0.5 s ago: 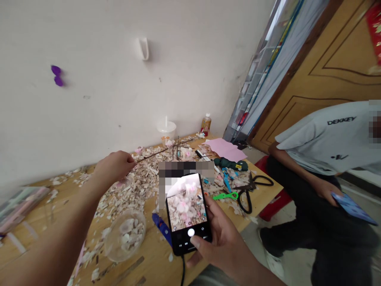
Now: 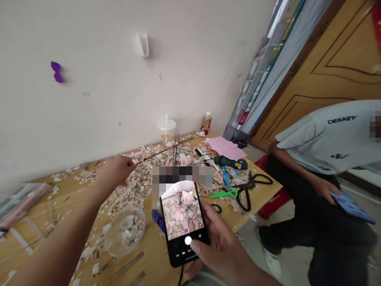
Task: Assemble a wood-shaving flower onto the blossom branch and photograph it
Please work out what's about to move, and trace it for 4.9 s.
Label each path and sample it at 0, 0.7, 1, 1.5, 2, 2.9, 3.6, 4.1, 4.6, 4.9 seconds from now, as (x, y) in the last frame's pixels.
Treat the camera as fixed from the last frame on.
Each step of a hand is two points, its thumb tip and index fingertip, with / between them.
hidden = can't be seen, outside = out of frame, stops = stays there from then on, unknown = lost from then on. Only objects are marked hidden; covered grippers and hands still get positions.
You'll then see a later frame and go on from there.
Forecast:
black smartphone: (183, 218) (182, 215) (184, 213) (183, 215) (184, 214) (185, 213) (185, 214) (186, 207) (176, 194) (165, 191)
left hand: (137, 167)/(133, 173) (138, 168)/(131, 171) (137, 169)/(131, 170) (138, 167)/(133, 173) (136, 166)/(132, 173) (135, 167)/(131, 173) (136, 166)/(131, 173) (128, 164)/(126, 167) (119, 171)/(117, 161) (130, 194)/(152, 182)
right hand: (190, 244)/(186, 203) (187, 245)/(186, 201) (189, 242)/(188, 198) (189, 211)/(186, 204) (188, 237)/(188, 201) (187, 240)/(189, 198) (187, 238)/(189, 199) (185, 247)/(191, 197) (176, 215)/(181, 187) (162, 222)/(176, 183)

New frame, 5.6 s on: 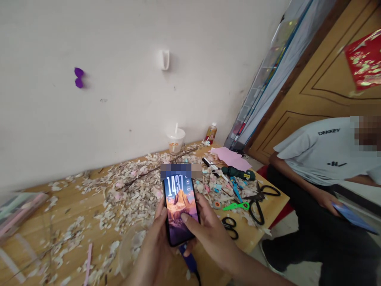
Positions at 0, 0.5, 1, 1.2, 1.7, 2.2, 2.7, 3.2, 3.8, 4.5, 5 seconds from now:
black smartphone: (180, 206) (180, 205) (185, 205) (185, 205) (183, 202) (184, 201) (188, 203) (190, 206) (191, 207) (191, 209) (180, 201)
left hand: (170, 205)/(177, 192) (171, 217)/(168, 190) (182, 229)/(173, 196) (181, 229)/(172, 196) (189, 227)/(162, 191) (179, 221)/(168, 187) (183, 224)/(173, 189) (180, 210)/(179, 192) (173, 245)/(182, 196) (178, 237)/(183, 197) (171, 227)/(168, 191)
right hand: (180, 215)/(181, 197) (188, 200)/(182, 188) (185, 192)/(182, 189) (186, 190)/(182, 187) (194, 189)/(186, 181) (196, 187)/(187, 185) (201, 174)/(194, 171) (206, 171)/(197, 168) (204, 177)/(197, 168) (205, 174)/(197, 168) (186, 226)/(184, 194)

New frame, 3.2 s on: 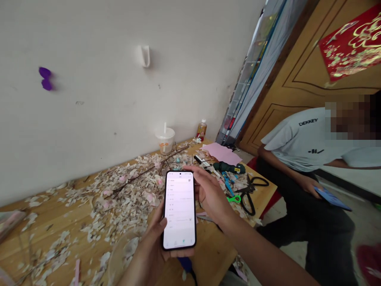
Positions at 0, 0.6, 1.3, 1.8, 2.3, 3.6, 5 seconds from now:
black smartphone: (180, 209) (180, 211) (180, 213) (169, 205) (169, 206) (168, 205) (174, 206)
left hand: (169, 216)/(169, 195) (162, 253)/(171, 199) (167, 244)/(173, 200) (160, 234)/(157, 195) (158, 233)/(157, 195) (157, 222)/(154, 192) (164, 229)/(164, 196)
right hand: (193, 171)/(185, 168) (192, 178)/(185, 169) (193, 175)/(185, 169) (175, 231)/(172, 198) (175, 231)/(173, 196) (183, 234)/(181, 196) (183, 210)/(181, 189)

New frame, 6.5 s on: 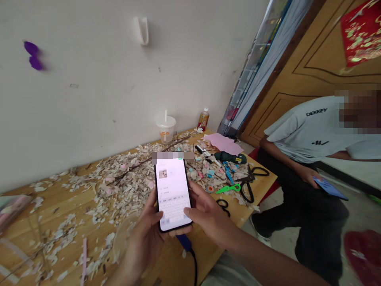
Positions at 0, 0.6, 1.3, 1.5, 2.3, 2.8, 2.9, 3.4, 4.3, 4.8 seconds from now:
left hand: (166, 209)/(159, 182) (166, 211)/(160, 181) (168, 199)/(161, 182) (160, 198)/(163, 180) (169, 216)/(165, 183) (165, 203)/(163, 182) (165, 204)/(163, 182) (169, 215)/(164, 183) (174, 208)/(165, 182) (171, 214)/(163, 183)
right hand: (181, 211)/(178, 179) (178, 210)/(176, 182) (180, 206)/(178, 181) (181, 206)/(178, 186) (182, 202)/(180, 184) (184, 207)/(181, 185) (183, 208)/(180, 185) (179, 208)/(179, 182) (182, 209)/(180, 185) (181, 202)/(180, 185)

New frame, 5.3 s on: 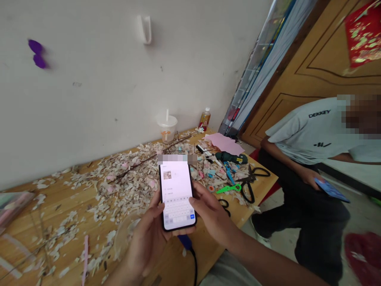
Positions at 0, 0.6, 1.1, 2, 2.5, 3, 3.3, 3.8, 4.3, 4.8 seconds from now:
black smartphone: (177, 195) (185, 199) (191, 203) (190, 203) (188, 203) (176, 197) stops
left hand: (168, 204)/(165, 181) (176, 205)/(178, 188) (182, 214)/(184, 192) (182, 213)/(183, 191) (175, 206)/(175, 188) (168, 206)/(164, 182) (175, 202)/(166, 181) (165, 193)/(165, 180) (166, 194)/(166, 180) (179, 217)/(164, 181)
right hand: (186, 198)/(180, 184) (197, 182)/(197, 161) (204, 174)/(204, 167) (206, 172)/(203, 168) (202, 180)/(199, 163) (188, 206)/(186, 184) (187, 209)/(183, 184) stops

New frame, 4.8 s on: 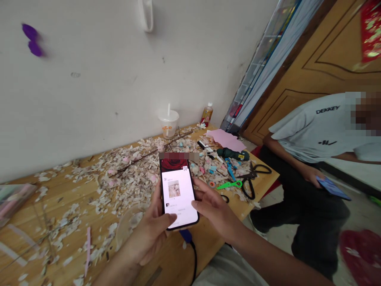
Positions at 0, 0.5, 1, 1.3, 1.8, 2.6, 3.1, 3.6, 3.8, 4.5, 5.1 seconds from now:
left hand: (181, 212)/(166, 176) (170, 214)/(164, 176) (168, 211)/(165, 176) (169, 211)/(165, 176) (169, 213)/(164, 176) (168, 213)/(165, 176) (170, 211)/(168, 177) (175, 198)/(168, 177) (172, 192)/(167, 176) (169, 203)/(168, 178) (174, 206)/(169, 176)
right hand: (189, 203)/(185, 179) (191, 199)/(186, 178) (189, 202)/(184, 179) (189, 205)/(184, 178) (188, 204)/(185, 178) (191, 202)/(186, 178) (185, 192)/(184, 182) (191, 193)/(185, 182) (191, 193)/(185, 182) (193, 190)/(187, 180) (186, 198)/(182, 181)

